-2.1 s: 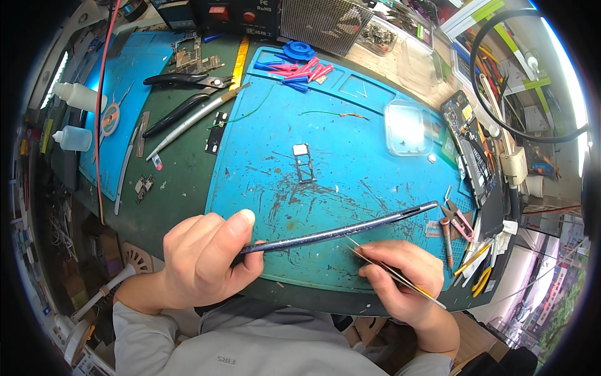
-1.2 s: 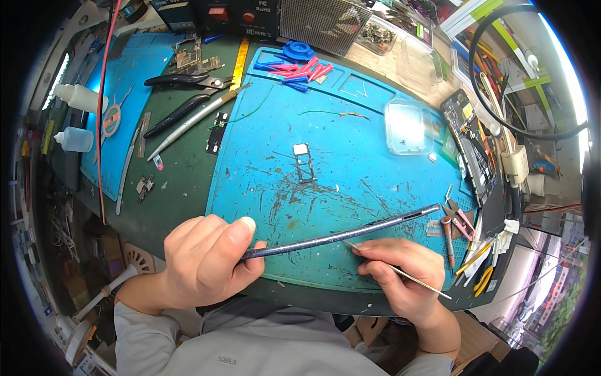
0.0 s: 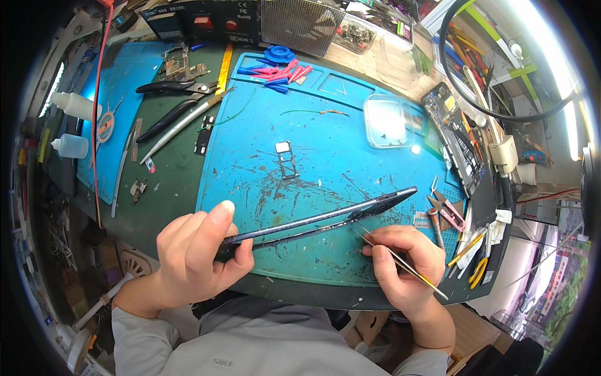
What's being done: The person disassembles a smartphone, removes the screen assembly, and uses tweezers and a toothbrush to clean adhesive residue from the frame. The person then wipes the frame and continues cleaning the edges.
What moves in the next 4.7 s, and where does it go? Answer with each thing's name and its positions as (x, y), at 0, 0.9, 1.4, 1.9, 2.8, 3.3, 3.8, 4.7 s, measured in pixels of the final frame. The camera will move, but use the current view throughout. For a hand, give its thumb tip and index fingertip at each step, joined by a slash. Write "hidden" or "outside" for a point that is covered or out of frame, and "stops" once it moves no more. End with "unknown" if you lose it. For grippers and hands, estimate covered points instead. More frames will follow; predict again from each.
dark phone frame: (317, 225) (304, 209) (301, 205) (306, 255) (344, 251) (346, 248) (347, 248) (350, 251)
slim metal tweezers with yellowish band: (406, 266) (407, 257) (407, 261) (374, 270) (457, 277) stops
flat black phone panel: (483, 200) (483, 200) (483, 200) (483, 200) (483, 200) (483, 200) (474, 189) hidden
left hand: (245, 237)/(229, 199) (237, 236)/(211, 166) (235, 234)/(216, 157) (311, 340)/(300, 298) (305, 281)/(334, 213) (313, 286)/(331, 214) (311, 275)/(323, 209) (318, 305)/(332, 296)
right hand: (370, 248)/(374, 238) (376, 244)/(374, 235) (376, 248)/(373, 239) (346, 267)/(353, 254) (470, 264)/(476, 257) (484, 218)/(495, 209) (485, 192)/(481, 186) (449, 158)/(465, 112)

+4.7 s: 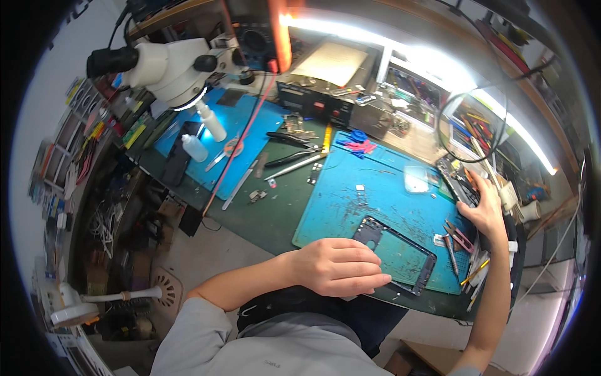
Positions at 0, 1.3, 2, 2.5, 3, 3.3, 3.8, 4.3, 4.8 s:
steel tweezers: hidden hidden hidden hidden hidden hidden (500, 234) (475, 283) (466, 298)
opened phone body with exposed battery and board: (457, 183) (457, 183) (453, 187) (472, 164) (460, 159) (452, 182) stops
flat black phone panel: hidden (484, 225) (479, 223) (511, 184) (483, 175) stops
left hand: (372, 285)/(383, 272) (277, 200)/(286, 185) (440, 196)/(478, 190) (455, 173)/(495, 163) (443, 164)/(481, 155) (434, 175)/(472, 181) (443, 171)/(480, 176) (368, 277)/(409, 239) (367, 286)/(407, 242)
right hand: (461, 206)/(472, 171) (488, 216)/(499, 207) (487, 222)/(486, 224) (516, 194)/(514, 194) (496, 185)/(493, 186) (484, 235)/(489, 241) (506, 225)/(502, 230) (483, 281)/(497, 282) (477, 281)/(482, 258)

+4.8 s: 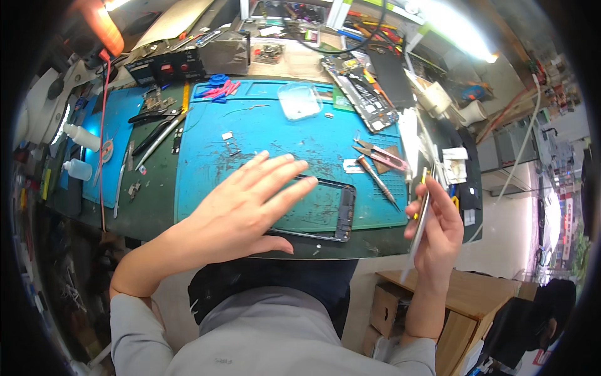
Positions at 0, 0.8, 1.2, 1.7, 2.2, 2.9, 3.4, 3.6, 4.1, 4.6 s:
steel tweezers: (419, 230) (352, 225) (350, 222) stops
left hand: (283, 247)/(309, 181) (264, 254)/(265, 187) stops
right hand: (427, 207)/(425, 177) (324, 216)/(318, 199) (325, 215)/(318, 196) (324, 215)/(316, 196) (323, 216)/(315, 197) (319, 219)/(314, 197) (317, 221)/(311, 198) (316, 221)/(310, 198) (321, 219)/(316, 198) (320, 218)/(313, 197)

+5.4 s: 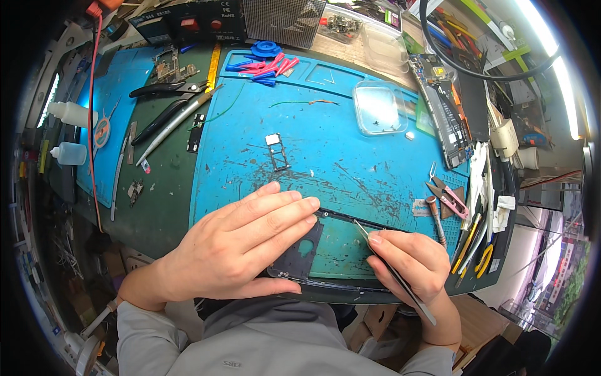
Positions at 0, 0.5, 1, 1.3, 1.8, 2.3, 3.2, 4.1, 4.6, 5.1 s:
steel tweezers: (397, 275) (397, 276) (397, 275) (396, 275) (395, 278) (392, 278) (391, 302) (395, 278) stops
right hand: (369, 256)/(372, 239) (367, 255)/(370, 239) (367, 256)/(370, 239) (368, 256)/(371, 238) (365, 256)/(367, 239) (362, 258)/(362, 240) (356, 291)/(357, 281) (367, 262)/(370, 244) (366, 264)/(370, 243) (363, 267)/(368, 246)

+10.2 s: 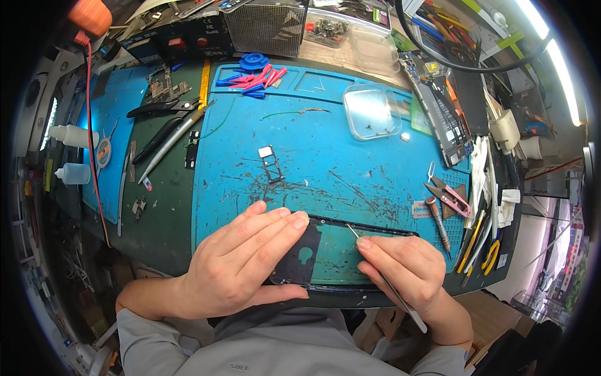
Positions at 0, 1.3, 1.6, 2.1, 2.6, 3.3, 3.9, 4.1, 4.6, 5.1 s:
steel tweezers: (389, 283) (385, 286) (385, 286) (391, 282) (396, 275) (400, 284) (400, 277) (400, 277) (410, 269) (403, 268)
right hand: (360, 263)/(362, 244) (359, 263)/(360, 246) (357, 265)/(357, 247) (358, 264)/(364, 244) (360, 259)/(366, 237) (361, 256)/(364, 241) (365, 251)/(364, 233) (364, 249)/(366, 234) (369, 249)/(374, 232) (362, 256)/(369, 233)

